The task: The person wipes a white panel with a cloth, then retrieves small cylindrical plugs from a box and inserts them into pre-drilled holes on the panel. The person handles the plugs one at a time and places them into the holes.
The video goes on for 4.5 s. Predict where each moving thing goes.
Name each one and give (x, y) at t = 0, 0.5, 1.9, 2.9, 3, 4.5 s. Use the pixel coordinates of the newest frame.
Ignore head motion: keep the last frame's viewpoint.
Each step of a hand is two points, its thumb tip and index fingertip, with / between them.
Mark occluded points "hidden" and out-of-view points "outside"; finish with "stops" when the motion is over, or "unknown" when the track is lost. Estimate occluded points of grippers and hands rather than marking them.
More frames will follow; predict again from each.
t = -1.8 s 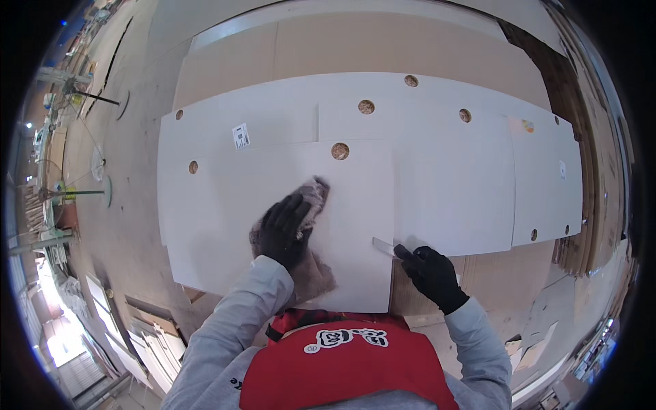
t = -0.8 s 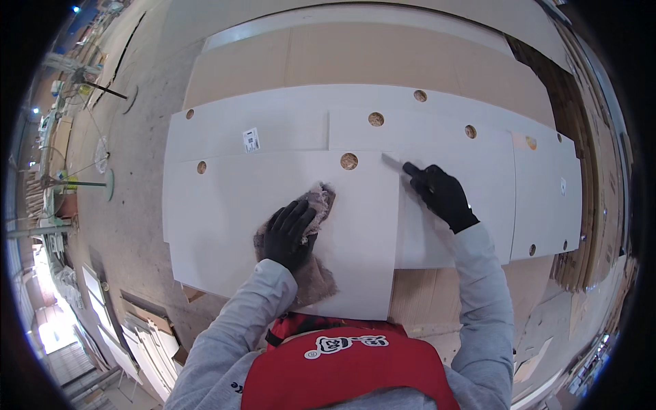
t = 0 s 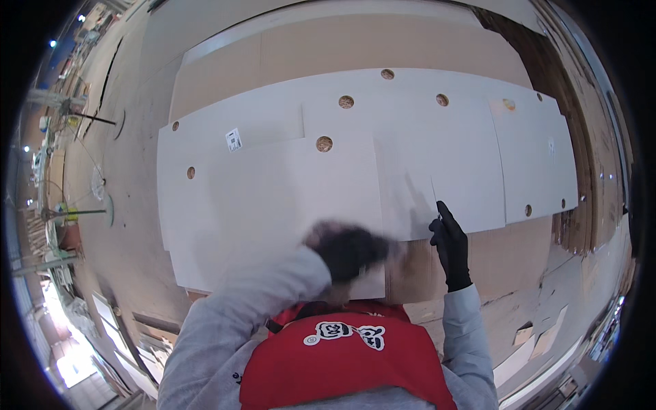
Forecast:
stained pinkish-brown cloth: (346, 251) (341, 281) (247, 240) (254, 244) stops
utility knife with steel blade: (438, 203) (434, 236) (352, 300) (384, 296) (384, 298) (389, 203)
left hand: (367, 265)/(384, 253) (340, 297)/(362, 294) (250, 216)/(252, 203) (257, 225)/(260, 210) (257, 225)/(260, 210) (259, 232)/(260, 216)
right hand: (436, 225)/(439, 204) (430, 252)/(434, 233) (340, 315)/(353, 302) (380, 311)/(388, 295) (380, 310)/(388, 295) (400, 216)/(392, 201)

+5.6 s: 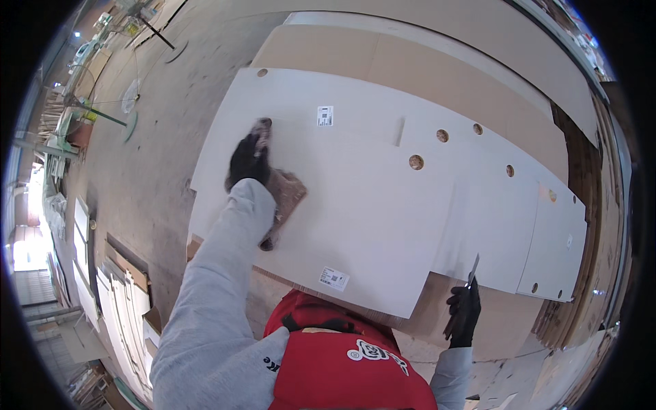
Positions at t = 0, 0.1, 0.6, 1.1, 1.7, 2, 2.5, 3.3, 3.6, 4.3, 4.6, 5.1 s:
stained pinkish-brown cloth: (275, 184) (276, 200) (305, 251) (318, 278) (257, 249) (335, 276) (348, 280) (234, 246) (241, 228) (248, 222) (248, 220) (278, 225)
utility knife with steel blade: (469, 282) (453, 303) (427, 326) (398, 347) (384, 315) (386, 334) (402, 349) (319, 308) (286, 270) (343, 292) (377, 294) (420, 301)
white panel with two hinge holes: (323, 203) (322, 205) (311, 204) (312, 200) (316, 194) (322, 188) (338, 195) (329, 187) stops
left hand: (274, 147)/(272, 130) (273, 164)/(269, 148) (312, 251)/(319, 233) (320, 290)/(333, 283) (256, 257)/(266, 250) (341, 286)/(357, 283) (361, 294)/(374, 297) (234, 255)/(245, 259) (253, 212)/(256, 192) (260, 214)/(266, 196) (257, 213)/(264, 194) (288, 222)/(300, 206)
right hand: (466, 289)/(469, 276) (452, 305)/(450, 294) (407, 360)/(400, 358) (404, 334)/(405, 323) (402, 293)/(403, 285) (397, 324)/(397, 313) (413, 344)/(412, 332) (312, 304)/(334, 296) (278, 287)/(290, 274) (334, 306)/(351, 297) (366, 308)/(383, 298) (399, 310)/(417, 301)

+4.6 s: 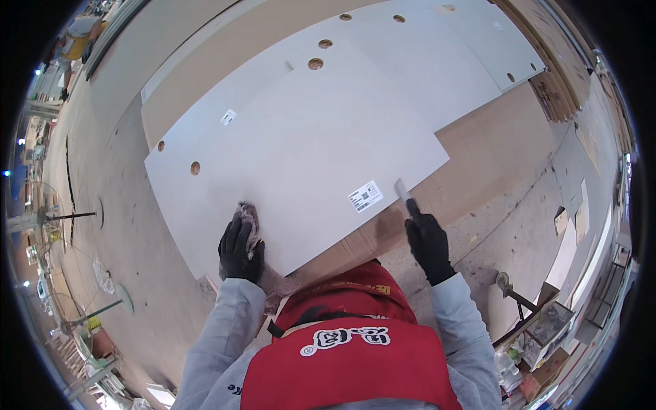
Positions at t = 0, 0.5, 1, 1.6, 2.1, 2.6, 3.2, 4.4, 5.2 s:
stained pinkish-brown cloth: (258, 256) (281, 233) (401, 173) (221, 246) (246, 292) (274, 311) (278, 316) (233, 265) (233, 265)
utility knife with steel blade: (409, 202) (445, 171) (445, 224) (405, 234) (367, 258) (298, 278) (271, 301) (374, 235) (382, 318)
left hand: (260, 244)/(248, 224) (287, 223)/(281, 201) (437, 182)/(450, 167) (211, 223)/(200, 205) (239, 289)/(235, 275) (263, 320)/(263, 308) (263, 315)/(266, 311) (212, 258)/(192, 244) (310, 293)/(313, 285)
right hand: (413, 220)/(417, 200) (439, 195)/(443, 174) (450, 213)/(449, 202) (406, 225)/(411, 205) (363, 251)/(368, 230) (300, 291)/(297, 270) (284, 315)/(272, 300) (370, 253)/(375, 233) (365, 332)/(376, 317)

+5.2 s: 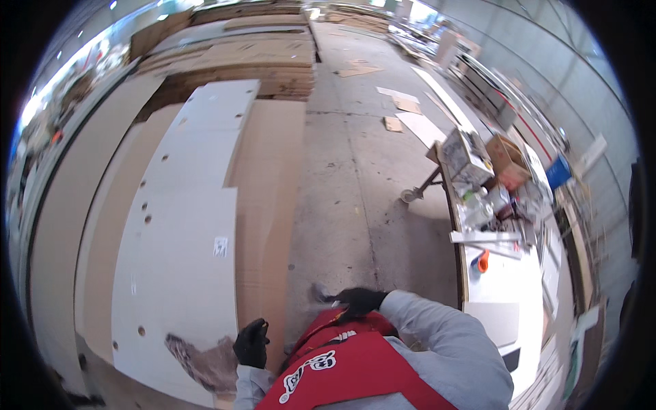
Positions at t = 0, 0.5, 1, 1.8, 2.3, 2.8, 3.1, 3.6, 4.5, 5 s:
utility knife with steel blade: (338, 298) (332, 262) (335, 237) (325, 210) (333, 200) (382, 169) (418, 152) (458, 156) (483, 170) (484, 163)
white touch-up pen: hidden hidden hidden (318, 219) (309, 198) (368, 166) (403, 153) (457, 152) (485, 171) (485, 165)
fuzzy gray-brown towel: hidden hidden hidden hidden hidden hidden (480, 144) (480, 144) (488, 128) (478, 131)
left hand: (263, 328)/(261, 323) (346, 322)/(352, 311) (360, 257)/(354, 249) (317, 216)/(320, 217) (318, 196)/(319, 195) (359, 156)/(359, 158) (386, 137)/(389, 143) (405, 122)/(406, 117) (482, 113)/(484, 118) (484, 132)/(484, 135)
right hand: (343, 317)/(336, 304) (338, 272)/(331, 261) (348, 243)/(339, 235) (338, 219)/(331, 211) (336, 199)/(333, 201) (380, 171)/(379, 176) (418, 154)/(412, 160) (454, 151)/(451, 154) (482, 167)/(480, 170) (482, 159)/(481, 164)

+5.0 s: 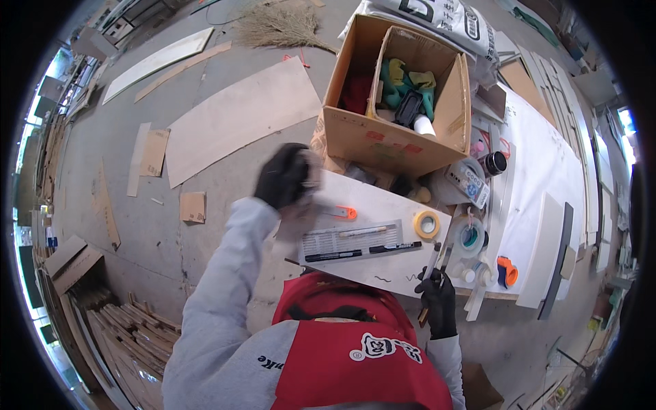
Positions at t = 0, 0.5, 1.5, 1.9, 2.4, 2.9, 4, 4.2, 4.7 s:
utility knife with steel blade: (437, 282) (410, 258) (360, 220) (354, 216) (365, 215) (386, 226) (468, 314) (446, 316) (420, 314)
white touch-up pen: (432, 262) (397, 249) hidden hidden hidden hidden (468, 284) (441, 285) (418, 280)
fuzzy gray-brown towel: (302, 200) (316, 193) stops
metal vent grille with markers: (354, 242) (354, 242) (354, 242) (354, 242) (354, 242) (355, 240) (390, 211) (412, 139) (411, 122)
left hand: (302, 163)/(306, 158) (287, 191)/(287, 180) (312, 240)/(318, 214) (332, 210)/(338, 180) (319, 250)/(328, 227) (324, 257)/(333, 233) (336, 236)/(342, 205) (353, 150)/(365, 118) (364, 121)/(376, 97)
right hand: (425, 280)/(424, 274) (404, 261)/(412, 252) (364, 234)/(370, 220) (362, 223)/(363, 215) (359, 224)/(374, 212) (373, 233)/(389, 227) (481, 298)/(484, 286) (458, 302)/(458, 293) (434, 297)/(435, 290)

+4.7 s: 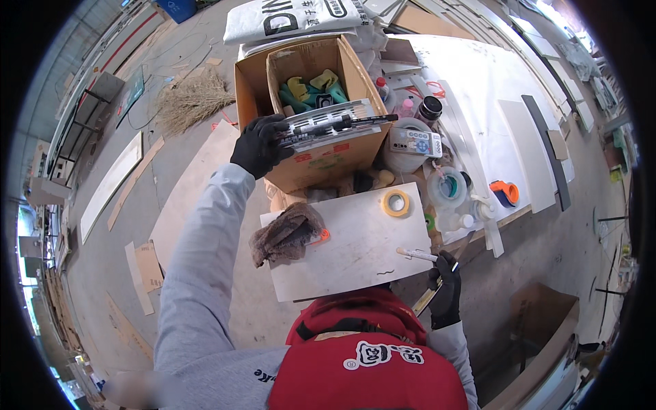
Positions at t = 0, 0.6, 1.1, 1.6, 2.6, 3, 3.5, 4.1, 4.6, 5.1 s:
utility knife with steel blade: (439, 283) (449, 282) (450, 273) (445, 275) (439, 158) (470, 190) (431, 274) (398, 255) (374, 240) (410, 241)
white touch-up pen: (418, 254) (422, 275) (437, 251) (436, 253) (415, 124) (460, 153) (403, 255) hidden hidden hidden
metal vent grille with markers: (328, 126) (363, 231) (354, 262) (354, 262) (318, 141) (322, 131) stops
white scribbled board lid: (346, 242) (346, 242) (347, 242) (346, 242) (308, 132) (318, 125) stops
left hand: (287, 152)/(283, 126) (320, 256)/(319, 229) (280, 273)/(260, 261) (264, 266)/(270, 261) (218, 151)/(230, 150) (199, 207)/(200, 201) (337, 292)/(337, 288) (342, 278)/(342, 275) (331, 264)/(330, 262) (338, 277)/(339, 272)
right hand: (441, 261)/(440, 253) (445, 272)/(441, 266) (453, 255)/(445, 254) (451, 257)/(441, 257) (445, 132)/(426, 133) (480, 165)/(466, 160) (427, 248)/(427, 248) (390, 257)/(392, 252) (371, 244)/(378, 242) (405, 244)/(409, 239)

